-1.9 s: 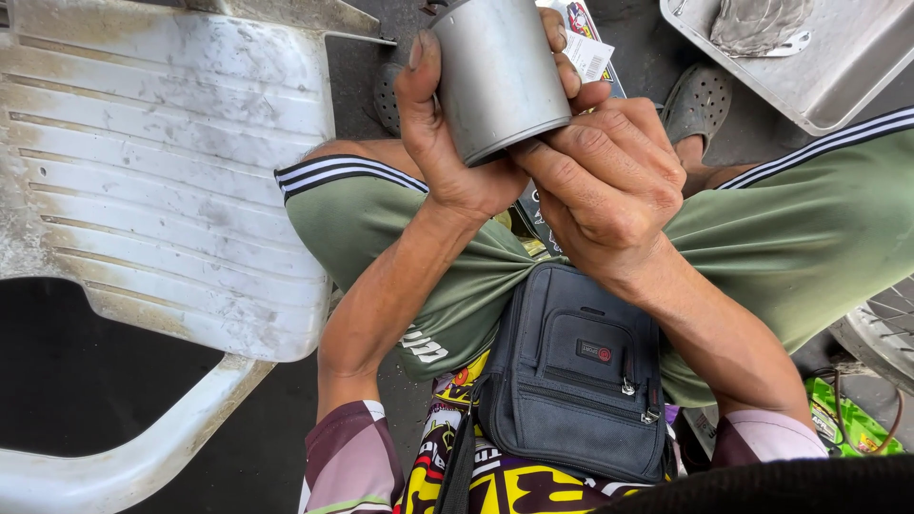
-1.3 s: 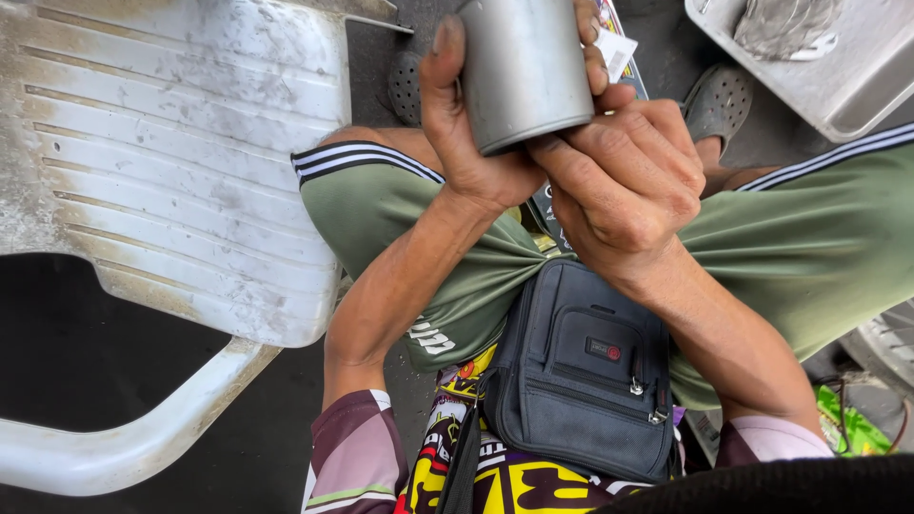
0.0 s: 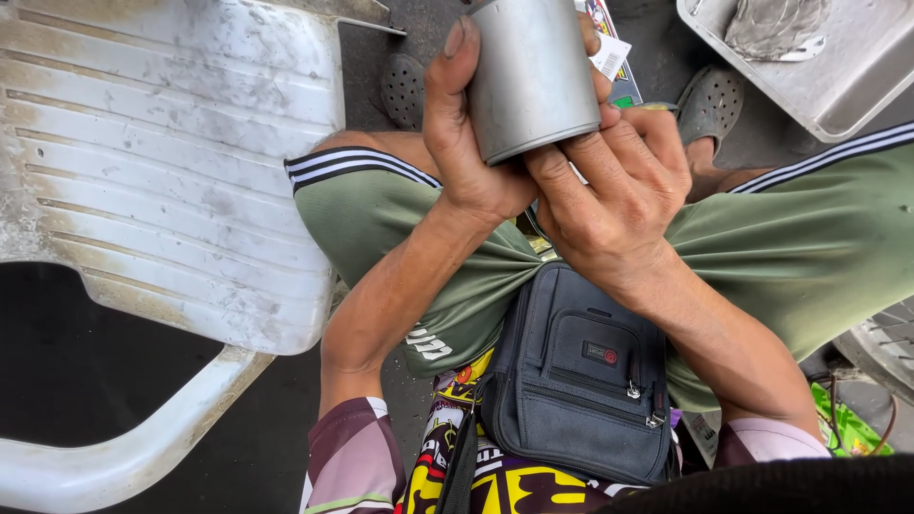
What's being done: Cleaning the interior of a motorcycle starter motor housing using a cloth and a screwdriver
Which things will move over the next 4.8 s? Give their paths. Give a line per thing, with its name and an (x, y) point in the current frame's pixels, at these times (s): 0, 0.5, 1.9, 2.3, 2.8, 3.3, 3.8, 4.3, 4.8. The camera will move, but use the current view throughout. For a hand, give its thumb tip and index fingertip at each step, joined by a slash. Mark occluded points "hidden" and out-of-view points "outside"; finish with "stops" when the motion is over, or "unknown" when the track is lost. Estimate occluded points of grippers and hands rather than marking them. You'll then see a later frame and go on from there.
silver cylindrical starter motor housing: (533, 76) (536, 78) (541, 83) (547, 106) (546, 106) (544, 108) (547, 110) (543, 109) (517, 88)
left hand: (460, 37)/(582, 40) (460, 35)/(575, 40) (471, 40)/(575, 32) (476, 59)/(507, 76) (473, 57)/(506, 78) (482, 57)/(527, 73) (485, 60)/(517, 79) (473, 57)/(520, 75) (447, 40)/(566, 51)
right hand: (569, 146)/(533, 135) (569, 144)/(536, 129) (589, 141)/(538, 135) (591, 124)/(552, 148) (587, 129)/(560, 160) (578, 123)/(560, 166) (581, 129)/(571, 174) (574, 137)/(559, 172) (576, 169)/(537, 144)

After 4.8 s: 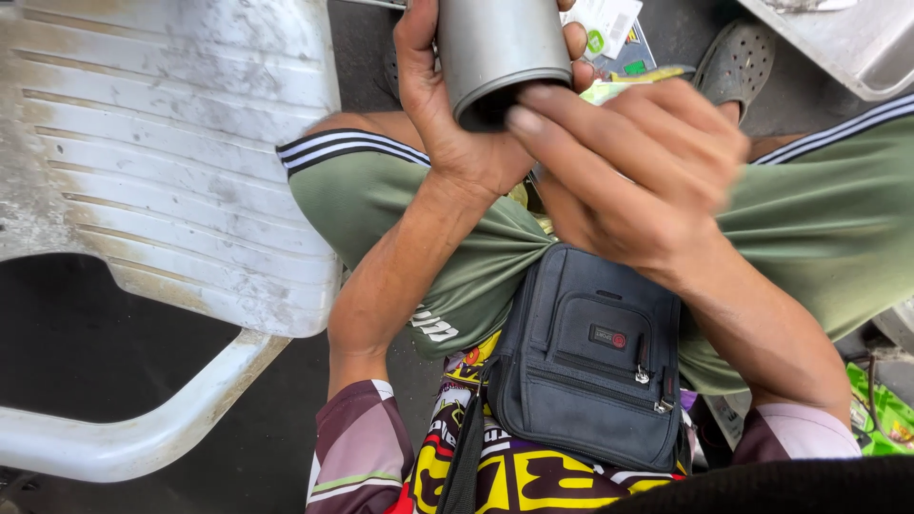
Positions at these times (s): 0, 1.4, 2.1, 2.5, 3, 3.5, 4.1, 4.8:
silver cylindrical starter motor housing: (504, 57) (486, 50) (487, 23) (495, 22) (466, 13) (437, 11) (439, 2) (469, 8)
left hand: (427, 8)/(555, 12) (402, 13)/outside outside outside outside outside outside outside
right hand: (558, 142)/(518, 116) outside (680, 2)/outside (663, 7)/outside (642, 11)/outside (618, 7)/outside (606, 14)/outside (604, 9)/outside

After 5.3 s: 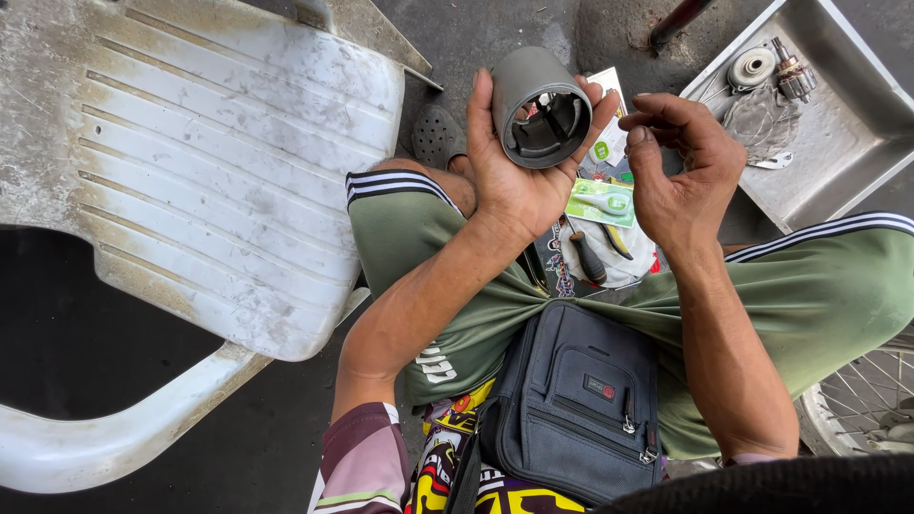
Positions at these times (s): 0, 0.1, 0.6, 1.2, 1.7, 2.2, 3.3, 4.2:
silver cylindrical starter motor housing: (540, 107) (542, 107) (547, 107) (577, 108) (582, 123) (584, 133) (615, 99) (625, 104)
left hand: (476, 74)/(557, 76) (475, 75)/(557, 74) (482, 71)/(557, 75) (517, 71)/(545, 40) (536, 75)/(564, 19) (538, 85)/(569, 16) (585, 111)/(573, 18) (645, 149)/(583, 21)
right hand: (643, 130)/(637, 102) (642, 131)/(636, 103) (614, 158)/(647, 82) (571, 174)/(631, 83) (562, 182)/(635, 115) (568, 177)/(643, 122) (617, 176)/(642, 124) (769, 128)/(638, 62)

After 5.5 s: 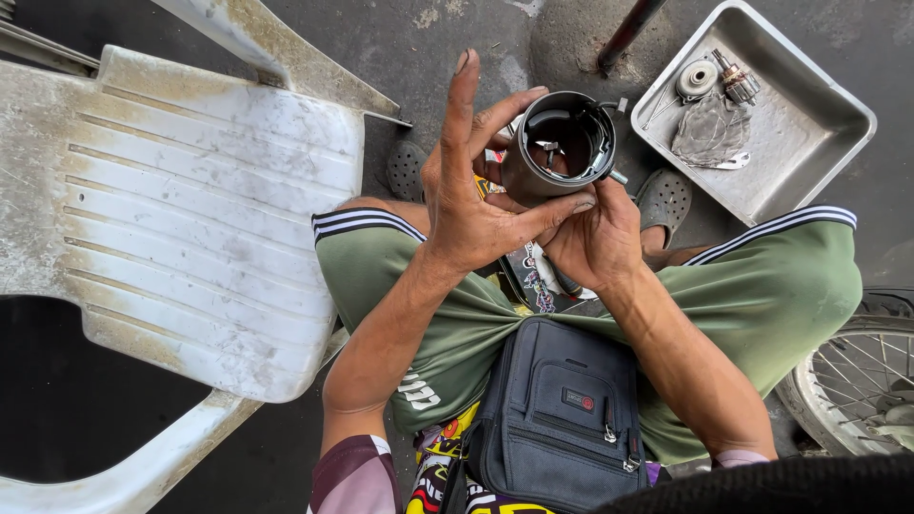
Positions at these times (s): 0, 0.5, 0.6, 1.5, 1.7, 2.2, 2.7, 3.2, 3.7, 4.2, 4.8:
silver cylindrical starter motor housing: (558, 147) (588, 188) (594, 191) (509, 129) (483, 126) (510, 141) (513, 145) (515, 146) (518, 140) (499, 140) (534, 155)
left hand: (595, 198)/(466, 69) (622, 237)/(533, 160) (616, 236)/(548, 159) (459, 108)/(528, 97) (432, 108)/(528, 110) (460, 130)/(544, 129) (461, 129)/(556, 142) (462, 134)/(554, 147) (468, 129)/(557, 140) (443, 126)/(538, 133) (484, 147)/(567, 142)
right hand: (583, 166)/(531, 148) (584, 158)/(535, 150) (585, 153)/(534, 146) (584, 156)/(554, 206) (564, 203)/(568, 219) (480, 245)/(512, 200) (477, 239)/(509, 203) (480, 243)/(499, 192) (485, 240)/(501, 178) (474, 235)/(484, 180) (468, 272)/(523, 203)

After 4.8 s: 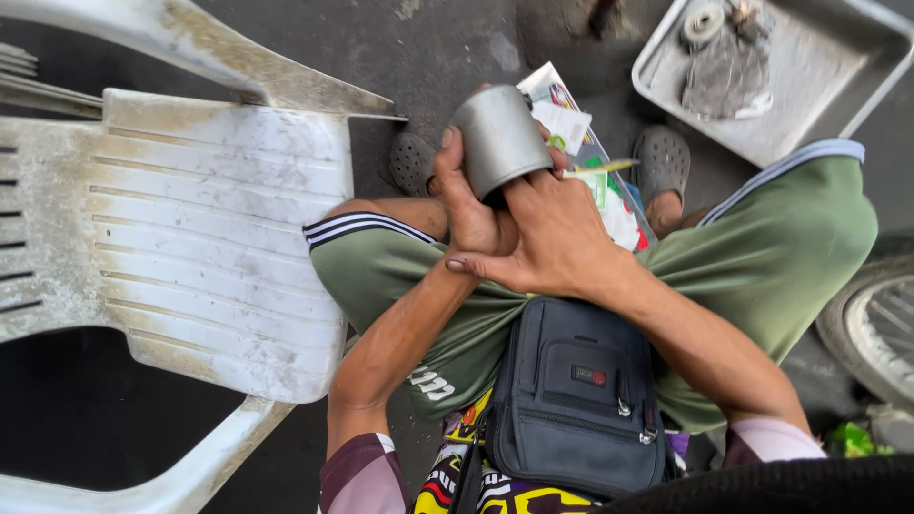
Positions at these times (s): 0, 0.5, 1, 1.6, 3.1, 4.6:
silver cylindrical starter motor housing: (501, 141) (502, 146) (460, 110) (443, 116) (487, 146) (442, 144)
left hand: (449, 140)/(535, 122) (452, 134)/(492, 89) (412, 109)/(498, 98) (387, 118)/(484, 94) (435, 123)/(474, 74) (384, 116)/(462, 59)
right hand: (451, 266)/(501, 189) (452, 259)/(494, 188) (447, 234)/(468, 149) (511, 190)/(512, 173) (443, 232)/(488, 196) (461, 240)/(482, 219)

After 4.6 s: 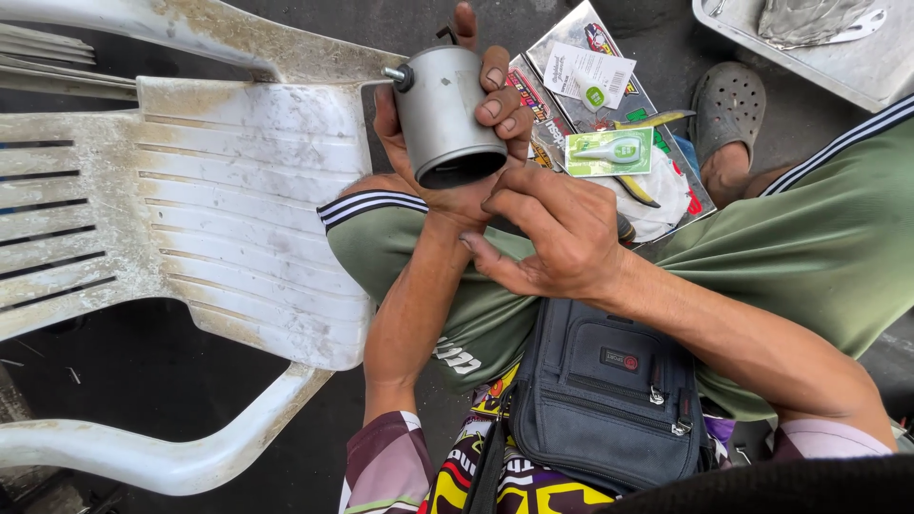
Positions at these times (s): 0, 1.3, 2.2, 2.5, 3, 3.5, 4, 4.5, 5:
silver cylindrical starter motor housing: (448, 117) (462, 101) (491, 90) (480, 100) (486, 95) (485, 75) (493, 82) (501, 92) (509, 96)
left hand: (382, 91)/(466, 15) (394, 77)/(452, 45) (434, 59)/(510, 47) (426, 74)/(508, 36) (427, 98)/(492, 23) (429, 78)/(540, 46) (439, 96)/(537, 49) (447, 76)/(534, 70) (457, 80)/(537, 70)
right hand: (468, 225)/(490, 202) (531, 133)/(540, 108) (537, 111)/(538, 66) (526, 129)/(524, 88) (528, 128)/(526, 72) (506, 172)/(499, 136) (502, 181)/(505, 144) (511, 183)/(520, 155) (512, 184)/(525, 159)

